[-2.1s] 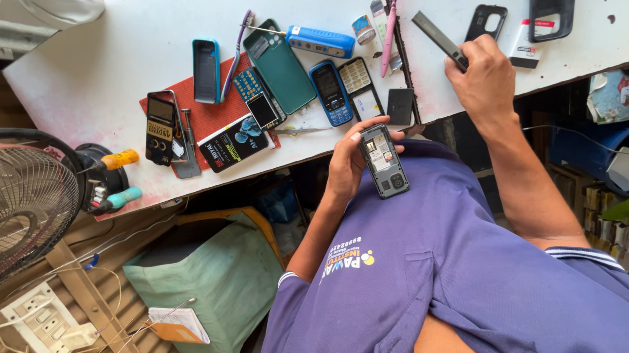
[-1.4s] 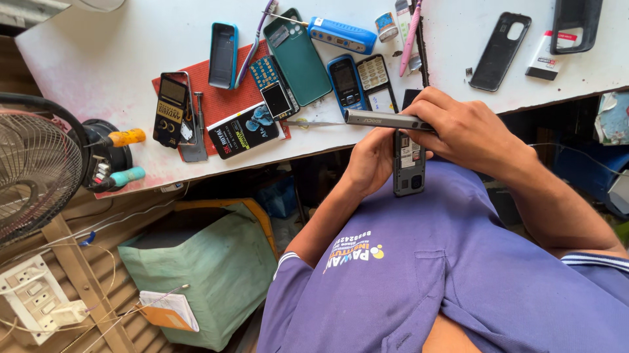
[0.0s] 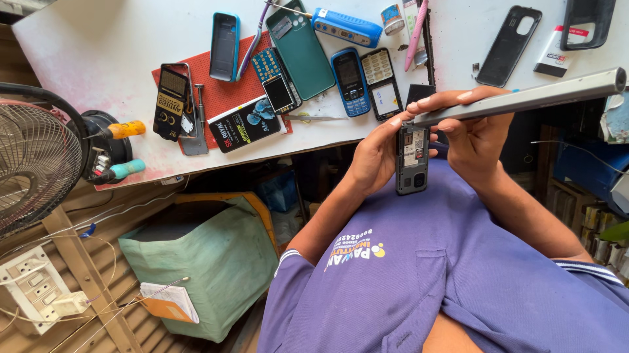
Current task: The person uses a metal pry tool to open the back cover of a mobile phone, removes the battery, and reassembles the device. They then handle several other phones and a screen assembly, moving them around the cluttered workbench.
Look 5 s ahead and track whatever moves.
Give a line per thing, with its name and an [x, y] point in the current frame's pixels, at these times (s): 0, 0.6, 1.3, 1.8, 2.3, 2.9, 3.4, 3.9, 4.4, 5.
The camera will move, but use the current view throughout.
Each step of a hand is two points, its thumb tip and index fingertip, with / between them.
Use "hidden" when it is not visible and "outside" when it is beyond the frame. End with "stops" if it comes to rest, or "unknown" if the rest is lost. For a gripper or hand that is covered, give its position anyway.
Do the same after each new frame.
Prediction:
grey metal pen-shaped tool: [511, 101] [499, 142] [489, 150] [487, 150] [483, 150] outside outside [552, 41] [552, 63] [544, 60]
left hand: [395, 118]/[425, 108] [393, 115]/[425, 105] [395, 115]/[420, 104] [396, 115]/[419, 104] [394, 116]/[419, 104] [395, 121]/[418, 111] [394, 120]/[418, 111] [394, 119]/[419, 110] [429, 128]/[429, 110] [421, 123]/[424, 121]
right hand: [447, 129]/[464, 96] [434, 145]/[457, 121] [429, 150]/[443, 128] [427, 148]/[439, 126] [424, 150]/[434, 128] [606, 31]/[622, 15] [574, 17]/[596, 11] [498, 57]/[519, 43] [498, 91]/[510, 72] [476, 99]/[488, 78]

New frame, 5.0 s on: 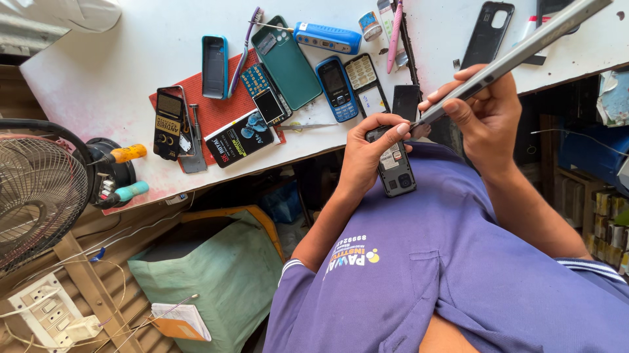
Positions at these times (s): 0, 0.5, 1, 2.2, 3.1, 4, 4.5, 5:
dark grey keypad phone with open back: [393, 162] [394, 162] [394, 162] [397, 160] [396, 163] [396, 163] [394, 162] [373, 97]
grey metal pen-shaped tool: [511, 61] [524, 79] [524, 103] [500, 121] [488, 141] [483, 142] [494, 41] [446, 39]
left hand: [403, 128]/[406, 125] [399, 126]/[405, 124] [396, 124]/[404, 125] [373, 113]/[409, 104] [369, 115]/[411, 108] [368, 115]/[412, 109] [392, 122]/[401, 112] [365, 122]/[356, 101]
right hand: [451, 101]/[460, 81] [450, 109]/[466, 88] [444, 124]/[467, 98] [433, 131]/[453, 108] [427, 140]/[441, 123] [425, 141]/[435, 123] [451, 77]/[468, 52] [445, 69]/[461, 53]

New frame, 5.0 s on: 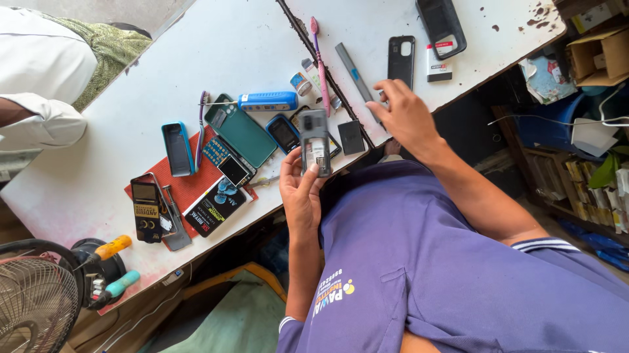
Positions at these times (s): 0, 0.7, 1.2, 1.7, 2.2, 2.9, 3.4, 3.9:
dark grey keypad phone with open back: [314, 143] [295, 164] [304, 159] [326, 153] [315, 136] [389, 106] [377, 128] [357, 136]
black phone back cover: [400, 63] [400, 63] [391, 65] [385, 99] [352, 140] [393, 113] [384, 132] [365, 133]
left hand: [313, 166]/[302, 149] [307, 177]/[284, 152] [296, 166]/[282, 144] [331, 162]/[296, 129] [343, 146]/[307, 115] [355, 81]/[363, 69] [356, 102]/[364, 89] [364, 136]/[334, 99]
right hand: [370, 104]/[379, 88] [409, 89]/[414, 76] [392, 88]/[420, 42] [401, 111]/[400, 98] [354, 174]/[341, 132] [422, 129]/[413, 100] [402, 147]/[384, 123] [377, 160]/[361, 128]

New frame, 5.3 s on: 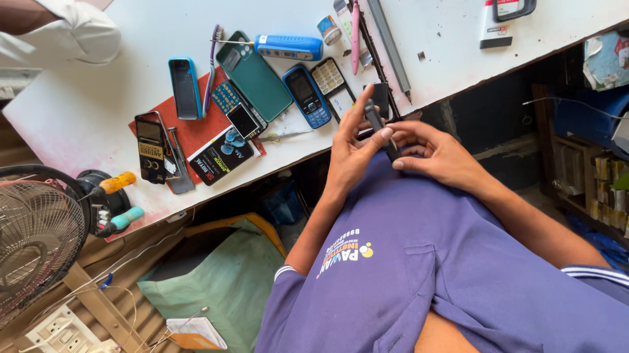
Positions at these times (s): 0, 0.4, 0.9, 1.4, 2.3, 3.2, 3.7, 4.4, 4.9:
dark grey keypad phone with open back: [381, 131] [370, 128] [367, 124] [376, 143] [351, 127] [350, 126] [351, 111] stops
black phone back cover: [385, 132] [373, 129] [369, 125] [387, 140] [496, 8] [444, 10] stops
left hand: [388, 133]/[368, 88] [369, 117]/[356, 87] [366, 115]/[351, 85] [383, 137]/[364, 101] [345, 109]/[342, 79] [341, 115]/[337, 87] [356, 119]/[327, 70] [353, 119]/[325, 73] [351, 119]/[332, 82]
right hand: [398, 166]/[388, 128] [401, 153]/[386, 137] [400, 155]/[386, 126] [406, 163]/[386, 134] [500, 49]/[528, 15] [431, 36]/[436, 38] [378, 111]/[375, 104] [403, 89]/[398, 81] [435, 39]/[437, 36]

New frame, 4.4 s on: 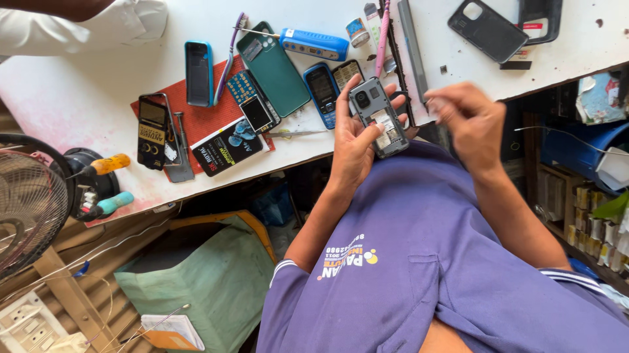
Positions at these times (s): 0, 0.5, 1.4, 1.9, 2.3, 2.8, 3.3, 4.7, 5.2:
dark grey keypad phone with open back: [378, 118] [377, 118] [388, 126] [387, 130] [377, 144] [379, 153] stops
grey metal pen-shaped tool: [413, 49] [413, 49] [413, 49] [413, 49] [413, 49] [429, 57] [462, 68] [473, 135] [457, 155]
left hand: [383, 125]/[359, 75] [380, 125]/[364, 85] [383, 124]/[376, 97] [386, 124]/[383, 104] [377, 139]/[378, 117] [381, 147]/[385, 119] stops
right hand: [436, 100]/[431, 92] [467, 55]/[469, 52] [416, 111]/[421, 105] [397, 118]/[397, 109] [429, 75]/[434, 57] [434, 75]/[423, 57] [448, 103]/[442, 63] [418, 142]/[435, 115] [409, 150]/[417, 131]

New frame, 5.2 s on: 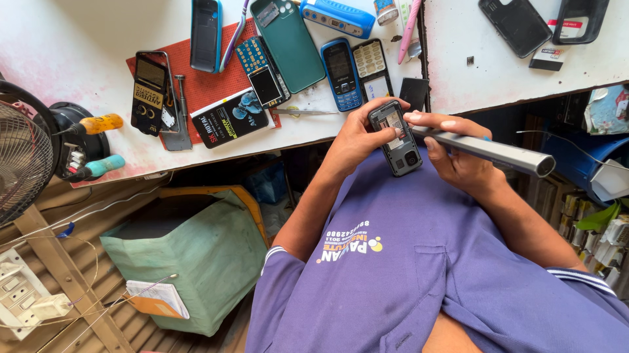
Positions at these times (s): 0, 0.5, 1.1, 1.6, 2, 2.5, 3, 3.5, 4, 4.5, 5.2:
dark grey keypad phone with open back: [395, 138] [395, 140] [398, 140] [399, 141] [400, 141] [399, 142] [399, 143] [400, 142] [398, 144] [386, 129] [370, 93]
grey metal pen-shaped tool: [482, 148] [479, 150] [493, 122] [476, 153] [471, 152] [469, 157] [465, 157] [466, 152] [455, 158] [487, 52] [437, 38]
left hand: [399, 131]/[406, 105] [400, 132]/[407, 108] [396, 123]/[407, 106] [393, 118]/[407, 108] [392, 118]/[407, 108] [394, 119]/[408, 109] [393, 121]/[404, 110] [393, 121]/[403, 108] [393, 121]/[402, 110] [370, 116]/[378, 102] [377, 113]/[374, 81]
right hand: [427, 139]/[441, 119] [426, 141]/[438, 124] [436, 133]/[451, 105] [417, 156]/[424, 132] [415, 154]/[422, 132] [414, 156]/[422, 135] [412, 157]/[420, 140] [412, 154]/[422, 139] [405, 155]/[415, 138] [460, 80]/[474, 63] [508, 55]/[525, 36]

